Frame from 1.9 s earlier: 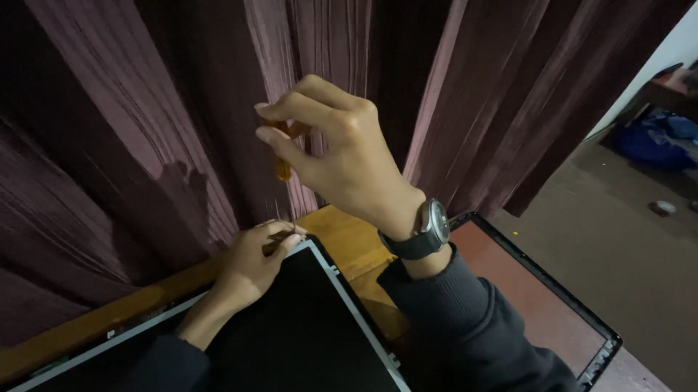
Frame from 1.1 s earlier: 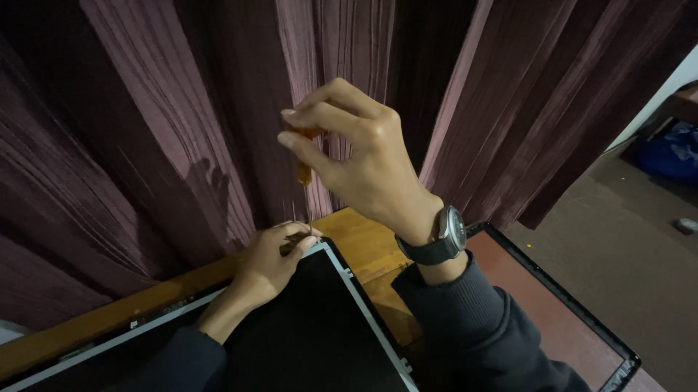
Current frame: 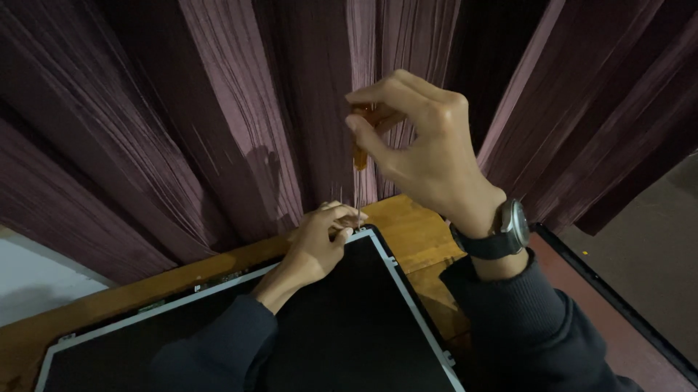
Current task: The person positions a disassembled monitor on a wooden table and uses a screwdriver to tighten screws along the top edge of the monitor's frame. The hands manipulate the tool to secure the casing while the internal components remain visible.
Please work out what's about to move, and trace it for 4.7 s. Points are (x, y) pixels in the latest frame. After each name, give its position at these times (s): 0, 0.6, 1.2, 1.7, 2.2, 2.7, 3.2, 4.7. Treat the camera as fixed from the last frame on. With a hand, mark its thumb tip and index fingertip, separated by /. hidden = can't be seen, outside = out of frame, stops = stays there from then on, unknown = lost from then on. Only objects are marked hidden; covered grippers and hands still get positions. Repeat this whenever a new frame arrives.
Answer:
right hand: (351, 116)/(349, 99) (356, 115)/(352, 104) (345, 121)/(350, 115) (342, 121)/(346, 109) (343, 118)/(346, 106) (341, 118)/(342, 105) (343, 114)/(345, 105) (358, 114)/(353, 91)

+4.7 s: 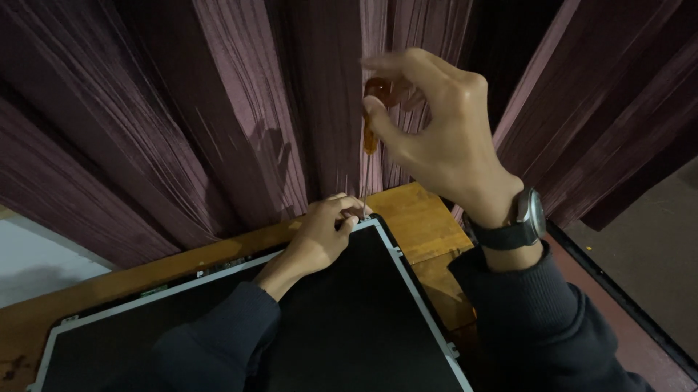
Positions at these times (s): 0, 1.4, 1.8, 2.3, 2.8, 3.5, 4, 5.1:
right hand: (369, 98)/(364, 73) (356, 104)/(358, 76) (357, 102)/(357, 82) (357, 97)/(360, 81) (362, 98)/(365, 72) (355, 98)/(354, 84) (355, 99)/(355, 83) (350, 101)/(355, 86)

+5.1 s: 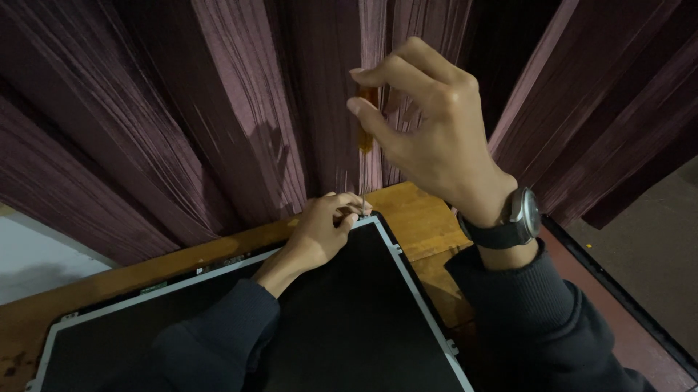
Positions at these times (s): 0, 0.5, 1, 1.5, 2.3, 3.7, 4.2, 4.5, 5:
right hand: (351, 98)/(356, 83) (356, 95)/(361, 84) (356, 97)/(359, 79) (362, 96)/(362, 81) (350, 99)/(355, 82) (369, 98)/(357, 67) (366, 101)/(359, 64) (352, 120)/(354, 65) (354, 116)/(354, 62)

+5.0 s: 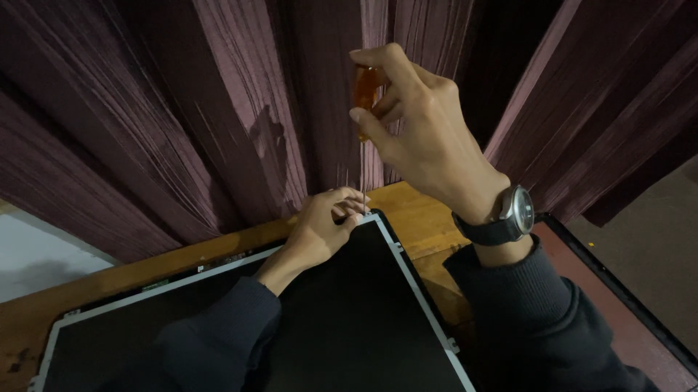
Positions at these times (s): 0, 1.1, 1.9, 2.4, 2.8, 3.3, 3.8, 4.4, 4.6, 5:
orange-handled screwdriver: (363, 134) (370, 134) (380, 138) (377, 139) (356, 127) (340, 132) (349, 134) (360, 130) (364, 125) (367, 121)
left hand: (353, 216)/(368, 201) (353, 215)/(369, 204) (355, 216)/(367, 211) (356, 218)/(366, 212) (353, 215)/(369, 209) (350, 222)/(364, 216) (351, 222)/(362, 210) stops
right hand: (354, 115)/(354, 60) (356, 109)/(370, 63) (362, 87)/(377, 68) (368, 100)/(373, 75) (354, 80)/(363, 68) (345, 77)/(331, 57) (353, 87)/(344, 62) (348, 78)/(357, 72) (363, 75)/(362, 53) (358, 78)/(362, 47)

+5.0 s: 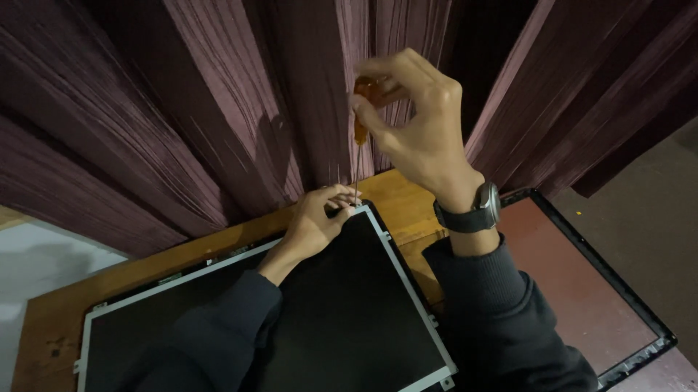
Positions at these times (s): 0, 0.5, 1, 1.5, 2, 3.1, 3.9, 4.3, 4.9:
orange-handled screwdriver: (361, 135) (361, 135) (352, 138) (350, 139) (353, 136) (396, 113) (402, 159) (392, 160) (392, 166)
left hand: (346, 208)/(359, 196) (347, 208)/(358, 199) (344, 206)/(357, 197) (347, 207)/(359, 194) (353, 204)/(358, 198) (353, 287)/(359, 271) (395, 224)/(397, 224) (394, 228)/(395, 230) (385, 230)/(396, 228)
right hand: (352, 96)/(355, 71) (361, 97)/(353, 70) (354, 108)/(344, 74) (338, 106)/(339, 83) (343, 113)/(340, 78) (404, 64)/(419, 26) (397, 123)/(413, 120) (388, 123)/(397, 111) (385, 117)/(395, 109)

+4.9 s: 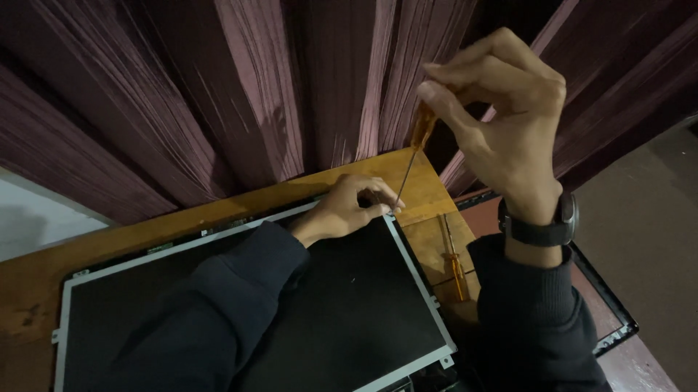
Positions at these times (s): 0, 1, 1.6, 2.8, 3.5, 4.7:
right hand: (418, 83)/(431, 77) (417, 94)/(443, 83) (410, 103)/(431, 92) (413, 82)/(431, 97) (411, 101)/(429, 98) (428, 108)/(428, 91)

